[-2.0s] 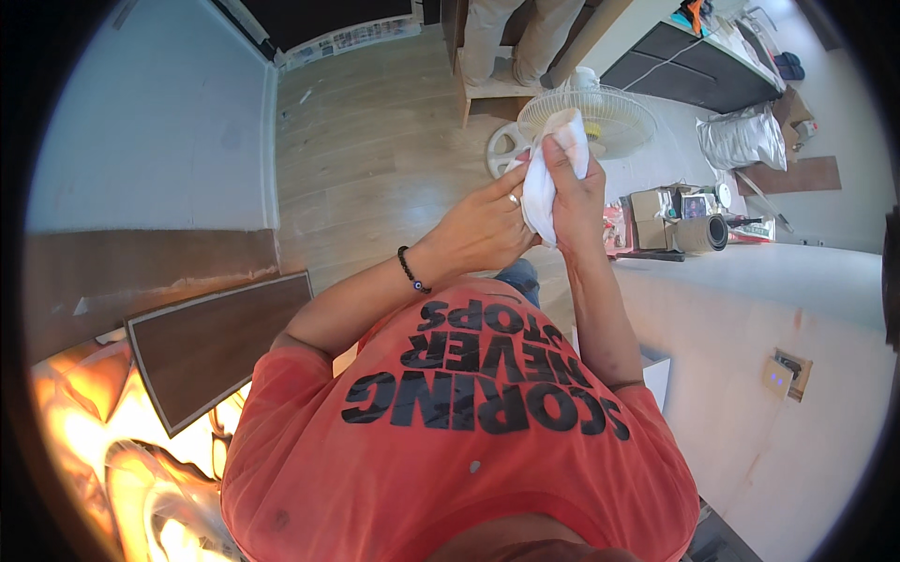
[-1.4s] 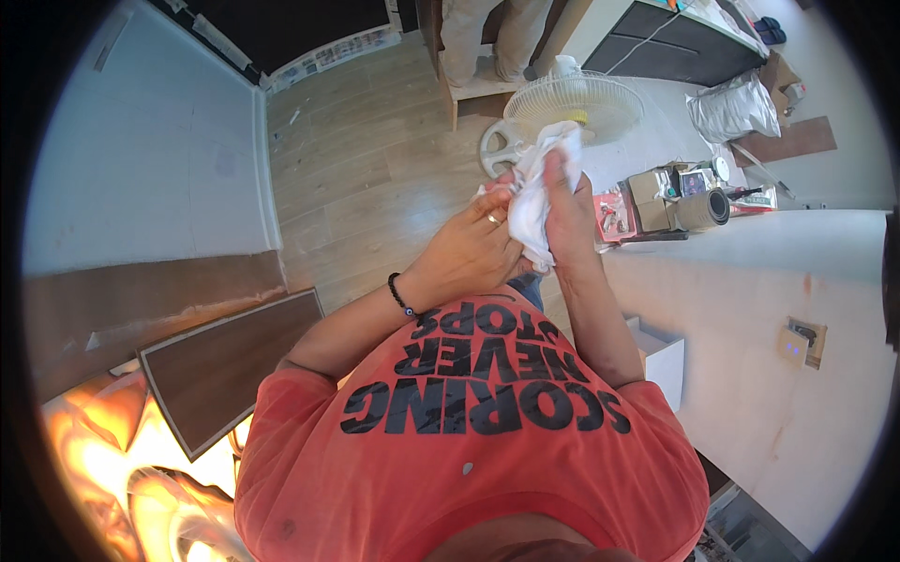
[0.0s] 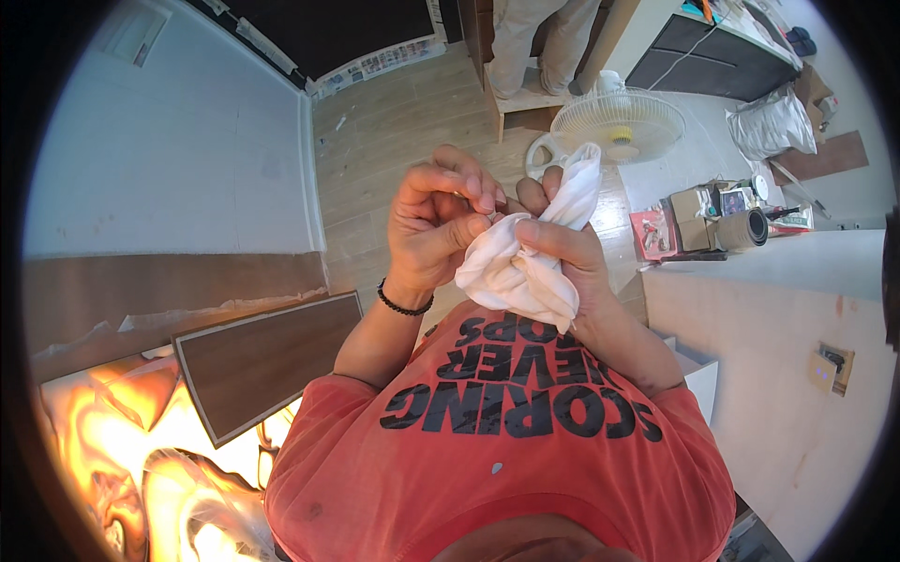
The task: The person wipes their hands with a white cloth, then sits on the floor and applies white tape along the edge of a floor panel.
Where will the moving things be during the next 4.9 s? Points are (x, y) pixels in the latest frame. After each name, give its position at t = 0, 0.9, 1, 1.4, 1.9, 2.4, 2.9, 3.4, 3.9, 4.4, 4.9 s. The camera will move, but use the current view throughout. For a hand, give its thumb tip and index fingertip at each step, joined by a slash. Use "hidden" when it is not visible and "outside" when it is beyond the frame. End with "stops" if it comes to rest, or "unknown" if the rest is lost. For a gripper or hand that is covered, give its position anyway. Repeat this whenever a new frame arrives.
white cloth: (527, 257) (521, 253) (520, 254) (514, 255) (518, 255) (536, 243) (542, 245) (540, 246) (544, 232) (527, 217) (587, 209)
left hand: (484, 235)/(454, 187) (469, 237)/(458, 212) (466, 235)/(458, 216) (464, 242)/(459, 230) (464, 250)/(465, 246) (471, 249)/(464, 232) (472, 227)/(449, 188) (424, 200)/(418, 168) (418, 206)/(422, 199) (529, 230)/(520, 197) (590, 247)/(600, 201)
right hand: (521, 231)/(550, 200) (500, 222)/(515, 211) (499, 223)/(513, 209) (493, 228)/(508, 206) (490, 230)/(509, 207) (485, 243)/(514, 218) (509, 232)/(533, 213) (538, 212)/(557, 188) (558, 197)/(550, 175) (538, 176)/(516, 166) (623, 168)/(579, 163)

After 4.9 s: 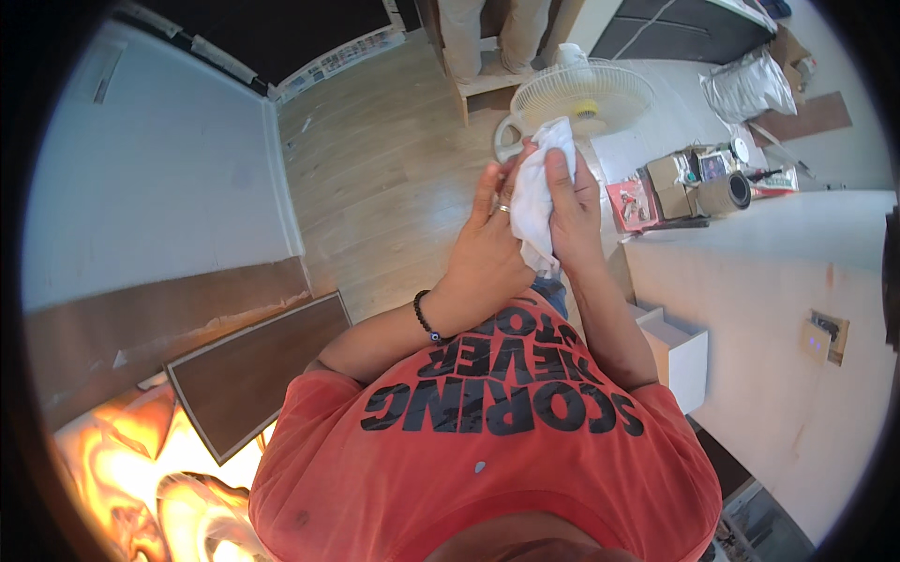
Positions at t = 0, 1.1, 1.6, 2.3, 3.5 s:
white cloth: (536, 197) (752, 260) (764, 293) stops
left hand: (544, 236)/(551, 186) (745, 262)/(767, 246) (778, 270)/(779, 265) (770, 263)/(776, 260) (761, 253)/(771, 257)
right hand: (570, 150)/(524, 148) (780, 253)/(769, 229) (778, 286)/(775, 268) (777, 277)/(771, 266) (764, 270)/(773, 276)

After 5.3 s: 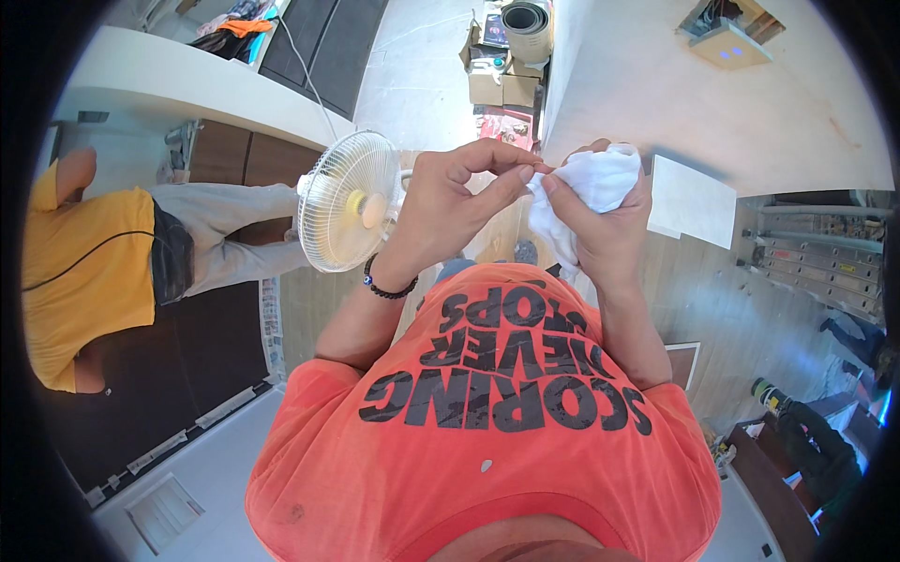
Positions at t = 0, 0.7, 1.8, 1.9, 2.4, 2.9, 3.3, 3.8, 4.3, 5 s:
white cloth: (584, 190) (569, 183) (568, 205) (565, 205) (552, 212) (610, 225) (591, 229) (582, 228) (572, 224) (574, 214)
left hand: (523, 174)/(533, 163) (507, 159)/(538, 116) (540, 162)/(542, 135) (535, 158)/(538, 134) (543, 159)/(542, 131) (545, 206)/(555, 190) (534, 216)/(543, 205) (533, 221)/(536, 216) (522, 216)/(528, 212) (527, 203)/(532, 197)
right hand: (551, 177)/(576, 159) (625, 131)/(561, 106) (583, 162)/(546, 139) (569, 166)/(550, 139) (586, 155)/(549, 155) (596, 201)/(600, 169) (560, 214)/(559, 153) (549, 218)/(555, 167) (541, 226)/(560, 208) (549, 202)/(566, 183)

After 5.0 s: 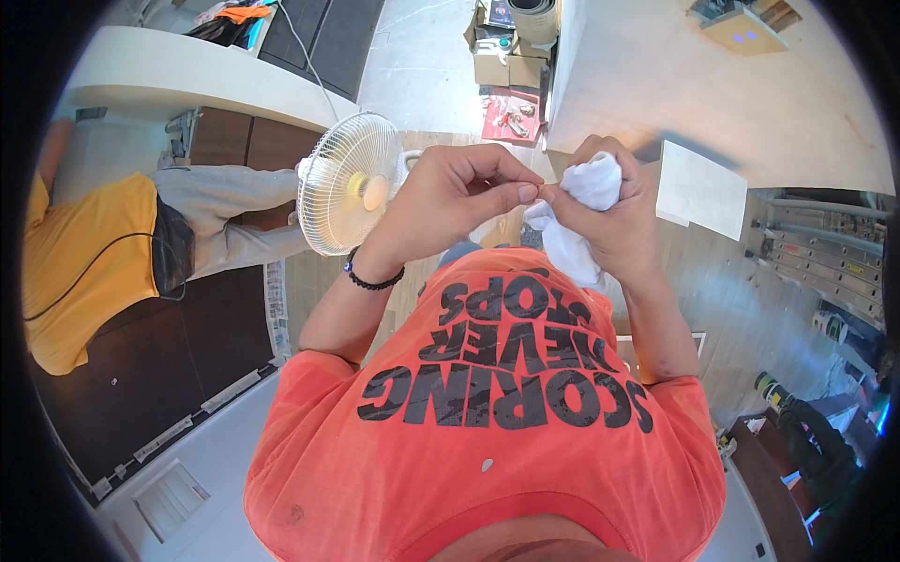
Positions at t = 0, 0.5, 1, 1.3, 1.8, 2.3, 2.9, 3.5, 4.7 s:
white cloth: (577, 208) (568, 200) (587, 200) (591, 196) (563, 160) (526, 128) (504, 131) (524, 84) (607, 103)
left hand: (526, 195)/(532, 189) (512, 152)/(507, 151) (526, 155)/(535, 151) (547, 169)/(556, 153) (582, 203)/(557, 122) (526, 148)/(509, 89) (478, 92)/(490, 100) (507, 107)/(519, 67) (568, 141)/(594, 79)
right hand: (549, 195)/(568, 174) (543, 178)/(567, 162) (576, 157)/(607, 142) (576, 158)/(609, 138) (596, 121)/(568, 78) (533, 118)/(620, 64) (489, 141)/(606, 61) (517, 106)/(518, 69) (621, 198)/(674, 71)

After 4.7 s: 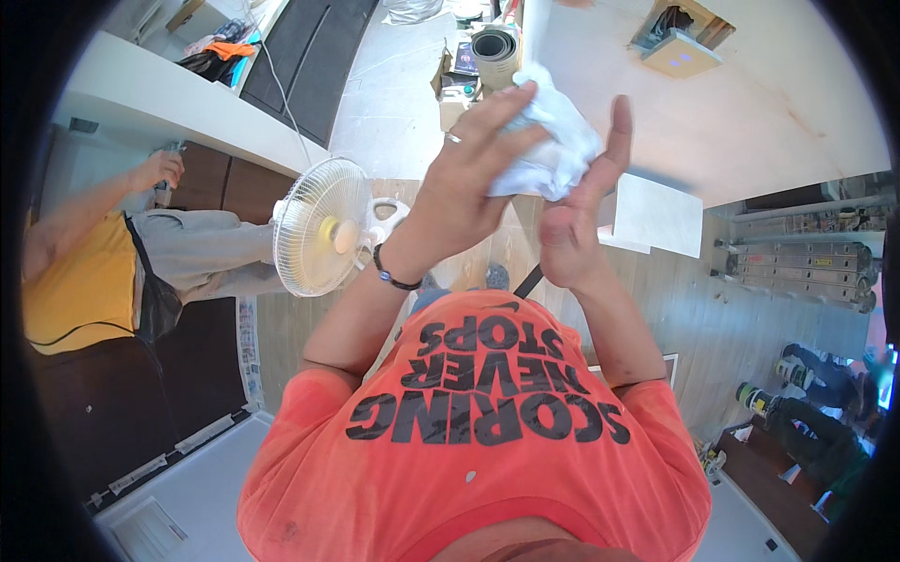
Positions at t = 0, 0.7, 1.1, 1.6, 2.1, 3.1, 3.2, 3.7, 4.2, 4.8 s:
white cloth: (548, 138) (539, 147) (484, 125) (534, 230) (442, 326) (383, 254) (400, 255) (377, 236) (421, 202) (431, 235)
left hand: (518, 175)/(535, 118) (498, 164)/(530, 133) (476, 125)/(467, 104) (495, 250)/(534, 218) (408, 339)/(433, 324) (338, 245)/(361, 218) (359, 233)/(348, 185) (379, 258)/(381, 207) (375, 286)/(392, 270) (379, 328)/(406, 321)
right hand: (557, 212)/(604, 103) (575, 281)/(709, 197) (615, 204)/(732, 162) (543, 227)/(622, 143) (504, 232)/(517, 133) (448, 237)/(403, 198) (424, 237)/(389, 199) (362, 235)/(390, 200) (471, 198)/(422, 168) (450, 256)/(476, 206)

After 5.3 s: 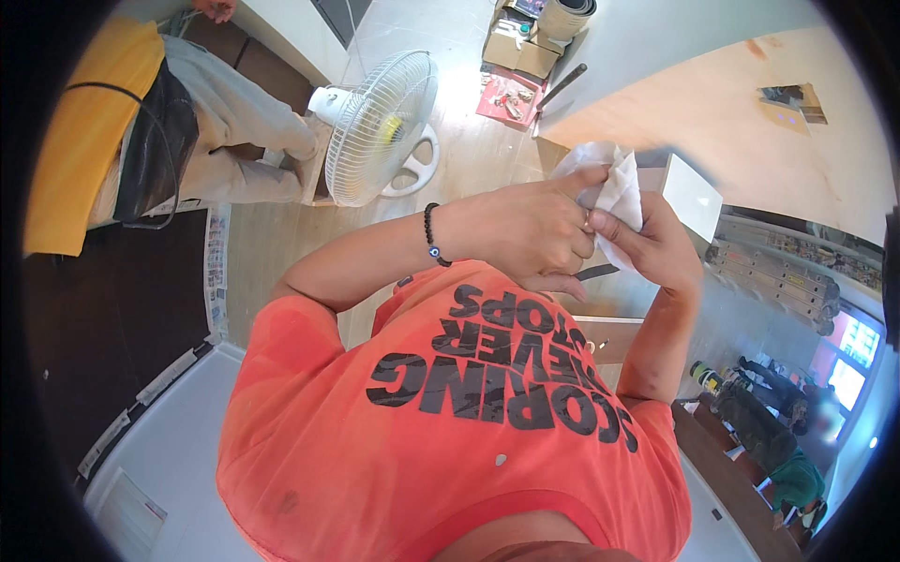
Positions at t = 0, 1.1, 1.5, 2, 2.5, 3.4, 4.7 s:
white cloth: (610, 194) (652, 189) (533, 194) (526, 201) (515, 187) (480, 169) (612, 92)
left hand: (572, 296)/(554, 266) (584, 120)/(609, 147) (583, 157)/(588, 147) (552, 213)/(552, 197) (573, 170)/(576, 181) (542, 168)/(549, 156) (587, 21)/outside
right hand: (589, 221)/(589, 213) (703, 203)/(682, 178) (491, 221)/(501, 191) (525, 189)/(536, 171) (510, 210)/(512, 176) (481, 179)/(490, 161) (628, 110)/(619, 44)

